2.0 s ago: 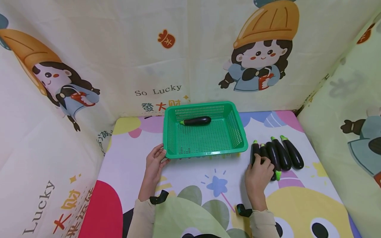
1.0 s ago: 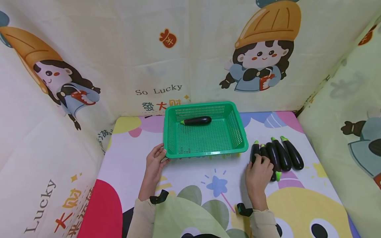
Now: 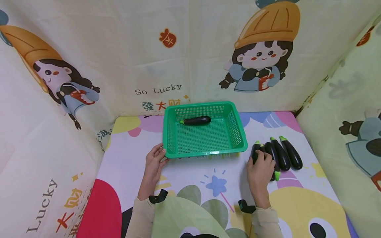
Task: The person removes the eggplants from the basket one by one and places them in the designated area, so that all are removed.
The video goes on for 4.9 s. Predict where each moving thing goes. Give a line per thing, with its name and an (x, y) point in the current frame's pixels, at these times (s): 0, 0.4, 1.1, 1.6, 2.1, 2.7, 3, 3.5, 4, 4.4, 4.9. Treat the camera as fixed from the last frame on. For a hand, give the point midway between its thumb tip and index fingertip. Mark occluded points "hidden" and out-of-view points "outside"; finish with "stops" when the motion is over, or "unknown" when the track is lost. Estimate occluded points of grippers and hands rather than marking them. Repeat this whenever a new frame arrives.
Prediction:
right hand: (256, 155) (254, 148) (239, 132) (220, 124) (207, 120) (201, 117) (199, 118) (200, 119) (201, 121) stops

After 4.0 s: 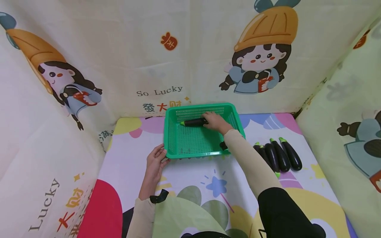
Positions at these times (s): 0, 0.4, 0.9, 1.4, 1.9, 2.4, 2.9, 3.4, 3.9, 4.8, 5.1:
dark purple eggplant with green stem: (197, 122) (196, 123) (196, 123) (196, 122) (196, 122) (200, 122) (205, 121) (218, 115) (235, 109) (260, 115) (260, 120)
right hand: (202, 122) (201, 122) (201, 123) (201, 122) (202, 121) (207, 121) (212, 118) (226, 113) (244, 107) (269, 115) (270, 119)

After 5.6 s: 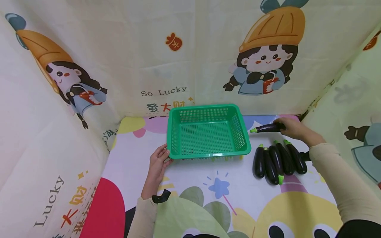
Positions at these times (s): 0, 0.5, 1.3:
dark purple eggplant with green stem: (268, 128) (271, 134) (273, 136)
right hand: (279, 127) (281, 132) (283, 134)

